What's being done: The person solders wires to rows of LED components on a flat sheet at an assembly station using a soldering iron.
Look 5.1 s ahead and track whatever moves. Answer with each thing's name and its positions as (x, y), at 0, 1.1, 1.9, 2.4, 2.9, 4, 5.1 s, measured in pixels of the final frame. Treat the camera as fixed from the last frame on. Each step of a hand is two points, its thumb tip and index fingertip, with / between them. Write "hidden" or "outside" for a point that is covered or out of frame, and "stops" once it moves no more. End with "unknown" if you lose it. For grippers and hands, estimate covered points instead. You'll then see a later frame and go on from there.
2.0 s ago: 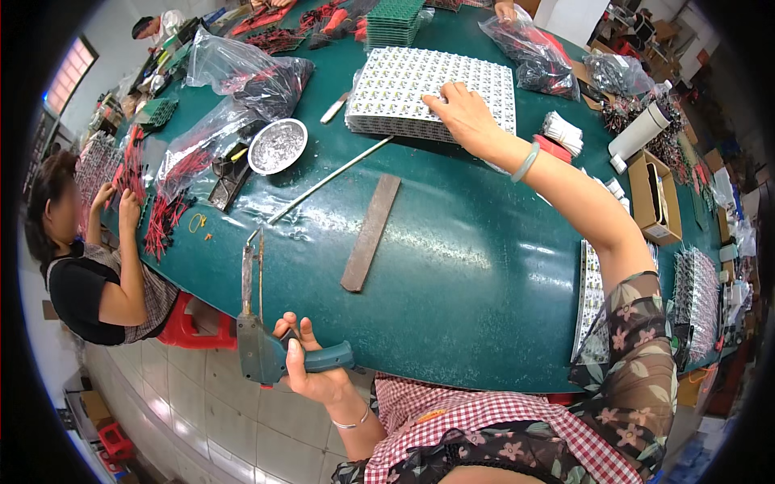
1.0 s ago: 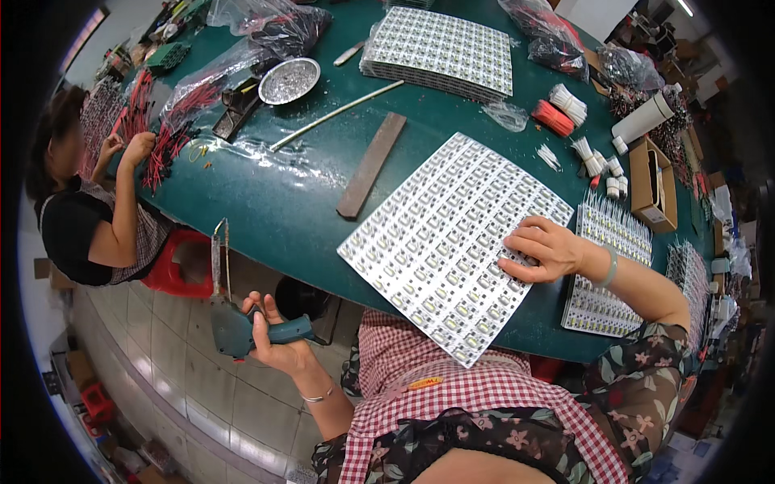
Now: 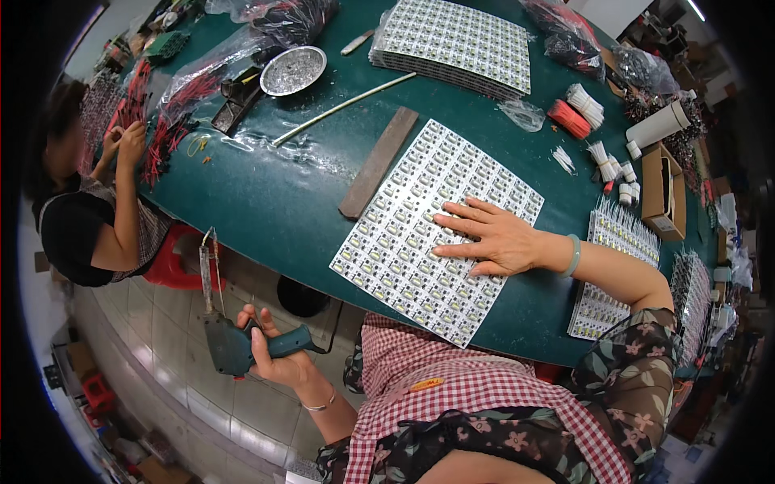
teal soldering gun: (226, 341) (239, 332) (238, 331) (253, 311) (294, 277) (335, 278) (361, 262)
bunch of short white wires: (563, 160) (563, 160) (563, 160) (563, 160) (563, 160) (565, 171) (577, 174)
left hand: (256, 330)/(239, 317) (277, 328)/(253, 305) (275, 329)/(258, 310) (295, 314)/(273, 290) (350, 293)/(316, 252) (382, 298)/(358, 259) (391, 281)/(375, 252)
right hand: (470, 279)/(438, 252) (442, 203)/(401, 197) (389, 159)/(356, 161) (446, 314)/(410, 292) (430, 325)/(397, 295) (570, 171)/(566, 166) (570, 185)/(568, 181)

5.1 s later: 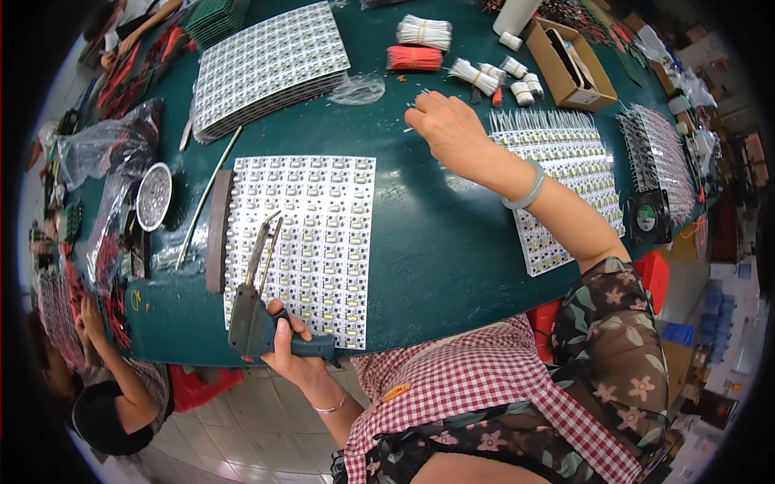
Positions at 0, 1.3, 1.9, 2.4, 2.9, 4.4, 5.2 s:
teal soldering gun: (249, 318) (249, 262) (266, 252) (258, 253) (264, 256) (309, 245) (318, 241)
bunch of short white wires: (414, 115) (376, 165) (380, 169) (400, 151) (425, 121) (379, 170) (377, 172)
left hand: (278, 322)/(260, 302) (299, 285)/(262, 244) (311, 276)/(281, 238) (301, 273)/(276, 241) (308, 278)/(277, 241) (342, 265)/(320, 249) (346, 259)/(332, 249)
right hand: (426, 127)/(419, 125) (385, 170)/(382, 163) (401, 177)/(387, 168) (414, 157)/(408, 146) (447, 143)/(441, 141) (396, 174)/(387, 167) (393, 175)/(386, 168)

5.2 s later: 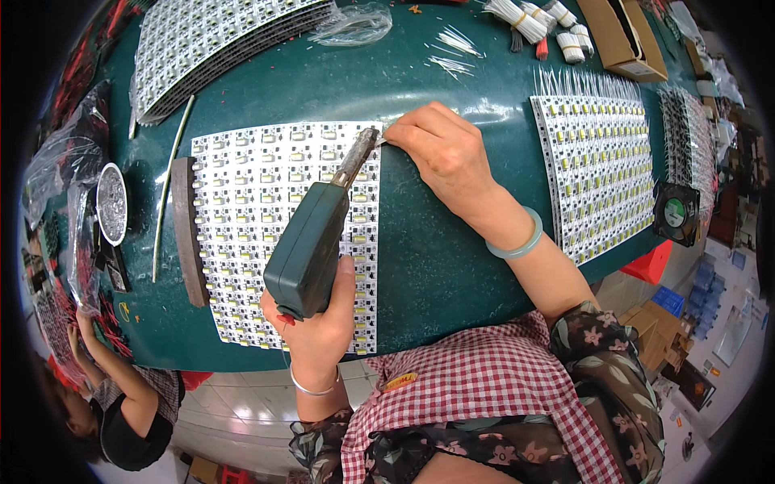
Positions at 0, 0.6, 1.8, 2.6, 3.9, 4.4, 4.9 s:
teal soldering gun: (310, 242) (292, 254) (245, 262) (294, 260) (288, 255) (287, 266) (300, 266)
bunch of short white wires: (383, 140) (381, 140) (382, 142) (383, 152) (382, 146) (387, 153) (383, 156)
left hand: (348, 263)/(329, 249) (334, 269)/(312, 257) (302, 286)/(264, 244) (330, 279)/(308, 258) (331, 274)/(309, 260) (333, 282)/(307, 261) (340, 286)/(314, 269)
right hand: (403, 141)/(394, 133) (404, 141)/(393, 133) (406, 142)/(395, 137) (403, 152)/(397, 148) (403, 147)/(393, 139) (407, 152)/(401, 147) (406, 158)/(398, 155)

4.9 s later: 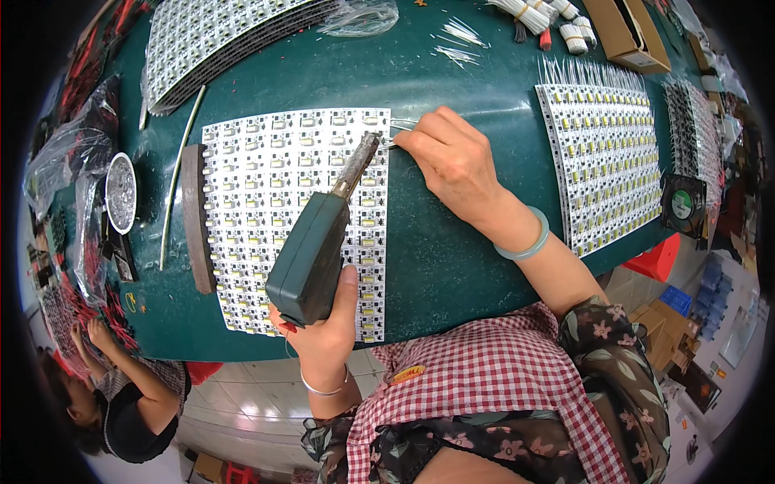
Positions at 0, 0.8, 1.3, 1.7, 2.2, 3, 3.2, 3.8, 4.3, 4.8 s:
teal soldering gun: (309, 250) (304, 254) (301, 260) (308, 261) (316, 253) (298, 273) (305, 273) (316, 268) (293, 282) (316, 267)
bunch of short white wires: (392, 143) (393, 143) (393, 148) (391, 151) (393, 149) (394, 156) (390, 162) stops
left hand: (348, 271)/(323, 254) (348, 271)/(325, 256) (344, 276)/(318, 259) (347, 280)/(321, 263) (352, 277)/(330, 260) (345, 288)/(315, 265) (346, 289)/(319, 271) (354, 289)/(328, 274) (339, 293)/(312, 273) (351, 286)/(329, 273)
right hand: (415, 145)/(407, 141) (416, 145)/(407, 139) (414, 147)/(410, 144) (412, 152)/(408, 149) (413, 153)/(408, 148) (413, 158)/(414, 156) (408, 166)/(408, 162) (407, 165)/(404, 158) (407, 164)/(405, 159) (409, 163)/(408, 164)

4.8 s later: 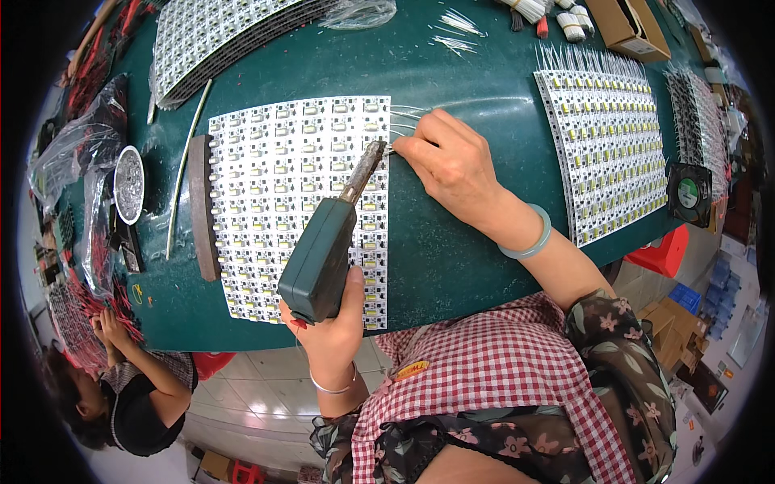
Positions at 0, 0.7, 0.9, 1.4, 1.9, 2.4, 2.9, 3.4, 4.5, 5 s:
teal soldering gun: (318, 253) (307, 261) (316, 256) (230, 284) (112, 243) (243, 287) (319, 273) (328, 265) (310, 281) (322, 262)
bunch of short white wires: (391, 149) (391, 150) (391, 150) (389, 147) (396, 151) (398, 165) (394, 157) (392, 156) (401, 158) (394, 154)
left hand: (353, 272)/(331, 259) (342, 277)/(318, 253) (355, 273)/(331, 255) (282, 281)/(254, 262) (138, 234)/(133, 237) (299, 293)/(251, 261) (348, 287)/(330, 270) (361, 282)/(346, 270) (341, 292)/(322, 273) (360, 278)/(337, 261)
right hand: (410, 150)/(409, 151) (409, 150)/(408, 151) (410, 151)/(409, 152) (407, 149)/(407, 149) (408, 151)/(409, 150) (418, 166)/(417, 163) (413, 161)/(409, 157) (413, 159)/(407, 156) (419, 160)/(414, 154) (411, 157)/(409, 154)

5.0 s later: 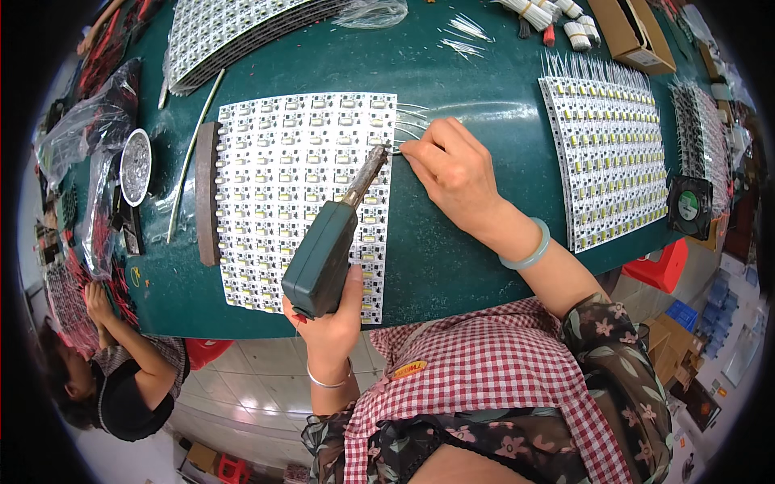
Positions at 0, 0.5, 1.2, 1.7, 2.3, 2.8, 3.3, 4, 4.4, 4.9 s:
teal soldering gun: (321, 253) (306, 263) (306, 273) (317, 270) (314, 274) (320, 268) (309, 272) (308, 279) (318, 277) (323, 274)
left hand: (358, 271)/(337, 253) (345, 277)/(325, 261) (337, 283)/(319, 262) (351, 286)/(330, 268) (351, 286)/(332, 271) (353, 284)/(334, 268) (345, 283)/(326, 270) (344, 289)/(322, 273) (344, 290)/(329, 273) (357, 289)/(334, 274)

